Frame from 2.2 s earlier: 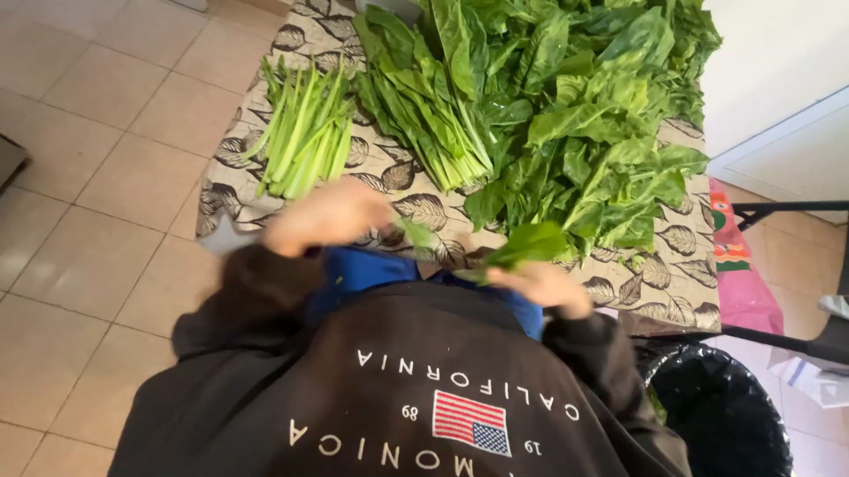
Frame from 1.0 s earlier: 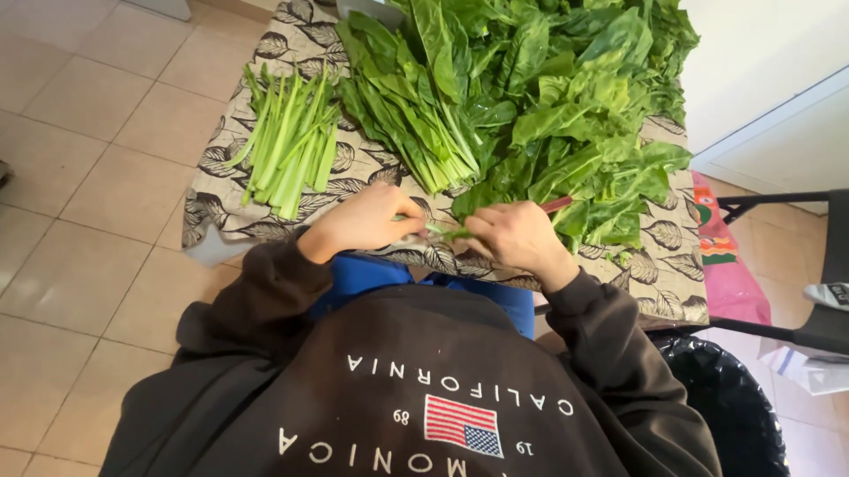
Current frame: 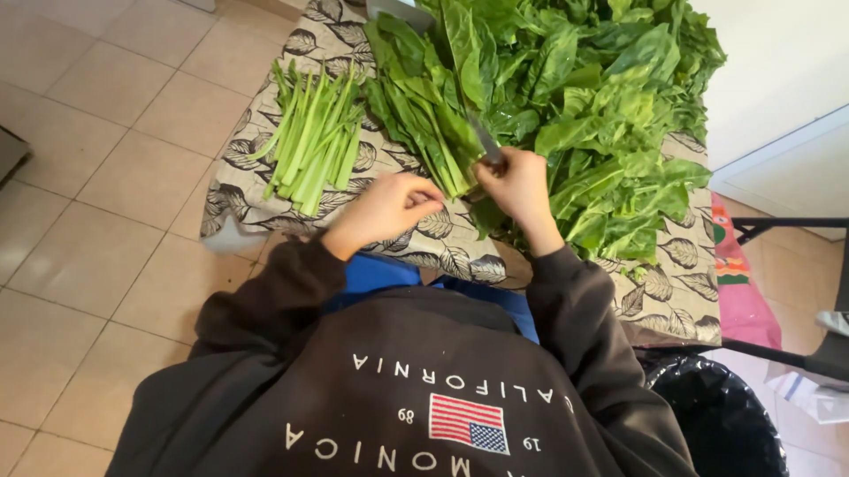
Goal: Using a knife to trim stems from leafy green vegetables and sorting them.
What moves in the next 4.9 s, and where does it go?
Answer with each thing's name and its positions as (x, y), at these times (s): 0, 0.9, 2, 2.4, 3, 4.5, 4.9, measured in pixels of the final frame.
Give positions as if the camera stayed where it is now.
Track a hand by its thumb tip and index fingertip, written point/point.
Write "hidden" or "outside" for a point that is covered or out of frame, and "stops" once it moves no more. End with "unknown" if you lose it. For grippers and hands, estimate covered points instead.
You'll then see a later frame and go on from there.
red-handled knife: (488, 146) (496, 194) (510, 257) (538, 224) (532, 199) (501, 185) (563, 162)
long green leaf: (462, 136) (531, 162) hidden hidden hidden hidden hidden
green leaf with stem: hidden hidden (408, 91) (521, 159) (516, 190) hidden hidden
green leaf with stem: hidden hidden hidden hidden hidden (429, 127) (508, 178)
left hand: (435, 209)/(439, 201) (386, 168)/(384, 183) (407, 129)/(411, 130) (483, 177)/(491, 184) (490, 202)/(488, 197) (421, 160)/(435, 159) (470, 201)/(475, 216)
right hand: (477, 171)/(489, 172) (499, 202)/(509, 240) (528, 287)/(498, 299) (550, 248)/(527, 230) (551, 215)/(543, 214) (507, 205)/(483, 208) (566, 192)/(564, 185)

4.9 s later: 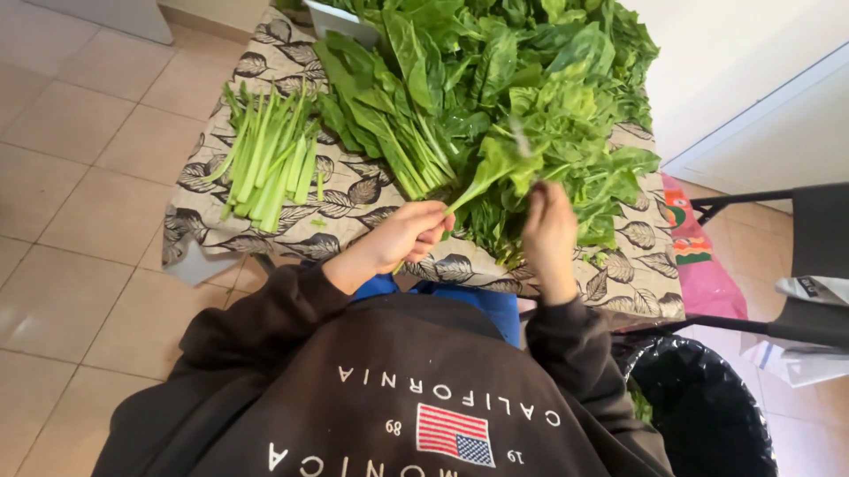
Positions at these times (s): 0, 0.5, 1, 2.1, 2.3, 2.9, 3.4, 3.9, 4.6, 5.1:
red-handled knife: (531, 166) (531, 205) (568, 218) (604, 260) (599, 266) (582, 247) (558, 226) (509, 202) (545, 186) (583, 204)
green leaf with stem: (478, 186) (474, 187) (273, 129) hidden hidden hidden hidden hidden hidden hidden
large leaf with long pale stem: hidden hidden hidden hidden hidden (390, 69) (382, 47) (502, 154) (503, 183) (349, 178)
left hand: (442, 211)/(449, 225) (429, 219)/(427, 213) (305, 162)/(280, 138) (438, 128)/(423, 125) (447, 133)/(425, 131) (386, 84)/(386, 78) (382, 68)/(377, 41) (475, 169)/(481, 174) (473, 194)/(477, 210) (319, 178)/(316, 189)
right hand: (536, 194)/(533, 187) (528, 209)/(541, 220) (572, 228)/(581, 223) (623, 290)/(629, 280) (617, 292)/(622, 281) (595, 272)/(601, 259) (568, 254)/(572, 237) (519, 224)/(519, 212) (547, 193)/(552, 198) (591, 221)/(599, 220)

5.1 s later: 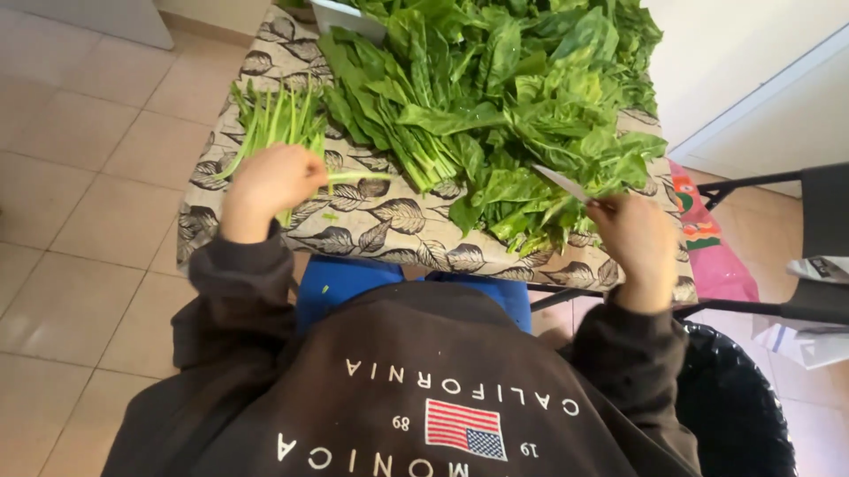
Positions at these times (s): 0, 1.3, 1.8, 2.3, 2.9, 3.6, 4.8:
red-handled knife: (581, 195) (543, 190) (529, 165) (533, 163) (579, 165) (500, 225) (515, 207)
large leaf with long pale stem: (345, 176) (272, 149) stops
crinkled leaf with short stem: hidden (431, 133) (486, 153) (510, 151) (552, 166) (537, 235) (559, 232)
left hand: (317, 177)/(314, 189) (403, 135)/(402, 118) (462, 179)/(443, 170) (489, 192)/(483, 177) (521, 195)/(522, 208) (484, 233)/(477, 244) (497, 246)/(489, 248)
right hand: (589, 211)/(597, 210) (552, 216)/(542, 197) (507, 190)/(501, 174) (498, 187)/(510, 180) (541, 184)/(556, 192) (492, 247)/(499, 221) (528, 208)/(507, 221)

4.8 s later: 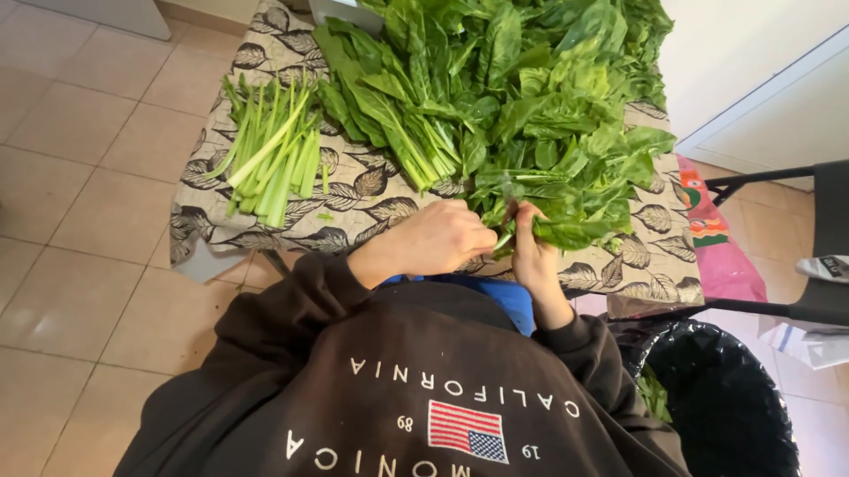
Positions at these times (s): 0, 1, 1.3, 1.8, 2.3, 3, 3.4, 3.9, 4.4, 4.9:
red-handled knife: (512, 205) (629, 131) (546, 108) (453, 180) (566, 153) (501, 125) (460, 144) (469, 179) (483, 250) (537, 188)
crinkled leaf with short stem: (557, 231) (590, 125) hidden hidden hidden hidden hidden hidden hidden hidden
broad leaf with stem: hidden hidden hidden hidden hidden hidden (427, 107) (419, 90) (489, 116) (502, 175)
left hand: (494, 246)/(486, 247) (345, 176)/(340, 188) (372, 175)/(360, 188) (426, 203)/(428, 195) (340, 177)/(328, 187) (400, 181)/(402, 175) (421, 222)/(407, 202) (446, 153)/(452, 150) (449, 175)/(458, 188) (467, 211)/(464, 231)
right hand: (525, 206)/(504, 219) (620, 132)/(626, 127) (535, 140)/(553, 120) (443, 202)/(450, 200) (551, 170)/(576, 128) (486, 145)/(505, 149) (463, 157)/(469, 150) (460, 195)/(472, 201) (491, 274)/(464, 269) (541, 205)/(541, 212)

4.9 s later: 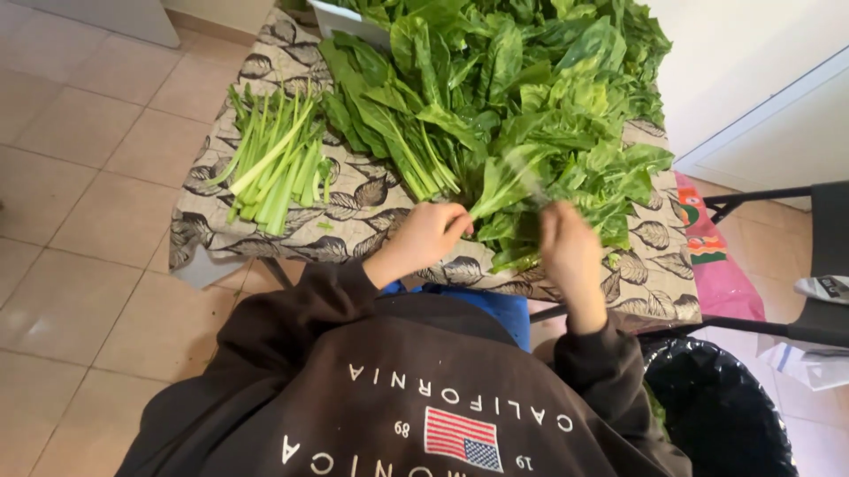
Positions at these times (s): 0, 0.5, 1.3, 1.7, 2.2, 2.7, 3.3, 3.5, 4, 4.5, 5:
red-handled knife: (539, 196) (548, 203) (563, 215) (564, 175) (652, 119) (589, 139) (514, 191) (494, 207) (527, 238) (553, 179) (497, 100)
small leaf with thin stem: hidden hidden (470, 136) (514, 201) (421, 103) (386, 71) (343, 54) (393, 77) (477, 215) (320, 124) hidden
green leaf with stem: hidden hidden hidden hidden hidden (421, 84) (401, 22) (439, 53) (539, 201) (588, 153) hidden
light green veined leaf: hidden hidden hidden hidden hidden (461, 144) (461, 144) (461, 144) (461, 144) (461, 144) (469, 108)
left hand: (469, 217)/(466, 237) (461, 218)/(455, 231) (461, 160)/(450, 180) (485, 213)/(477, 232) (428, 146)/(408, 148) (388, 127)/(384, 125) (367, 109)/(363, 117) (396, 133)/(393, 104) (440, 232)/(451, 220) (306, 169)/(291, 154) (422, 162)/(407, 139)
right hand: (542, 213)/(542, 220) (508, 225)/(516, 236) (567, 233)/(578, 227) (547, 188)/(537, 166) (604, 126)/(611, 122) (578, 163)/(579, 147) (523, 206)/(507, 192) (502, 220)/(486, 210) (531, 216)/(518, 251) (554, 159)/(552, 210) (499, 118)/(503, 115)

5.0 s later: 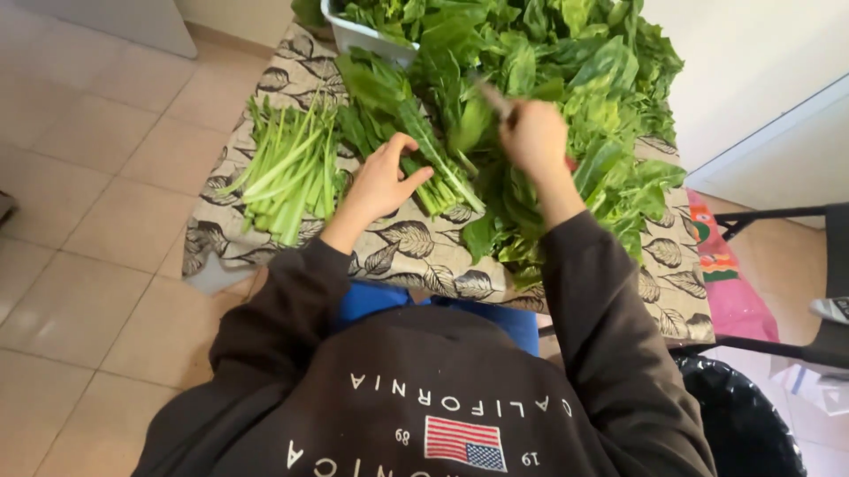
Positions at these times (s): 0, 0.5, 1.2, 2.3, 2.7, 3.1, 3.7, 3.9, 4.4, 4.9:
red-handled knife: (504, 109) (480, 137) (540, 241) (544, 202) (554, 208) (518, 199) (466, 187) (466, 193) (467, 210) (484, 210)
dark leaf with pale stem: (431, 152) (461, 158) (497, 165) (486, 211) (469, 225) (468, 218) (346, 141) (341, 163) stops
rounded leaf with stem: hidden hidden hidden (446, 133) (446, 133) (446, 133) (446, 133) (429, 144) (461, 160) (478, 176)
left hand: (429, 172)/(414, 149) (438, 170)/(444, 153) (471, 182)/(491, 188) (472, 230)/(459, 234) (451, 239)/(436, 246) (443, 232)/(433, 241) (362, 181)/(342, 158) (438, 181)/(423, 164) (448, 182)/(456, 206) (465, 213)/(451, 226)
right hand: (507, 127)/(510, 124) (473, 161)/(481, 155) (529, 259)/(518, 236) (547, 209)/(553, 220) (555, 208)/(559, 221) (520, 227)/(527, 236) (457, 212)/(471, 207) (444, 217)/(456, 213) (483, 228)/(468, 222) (493, 223)/(493, 226)

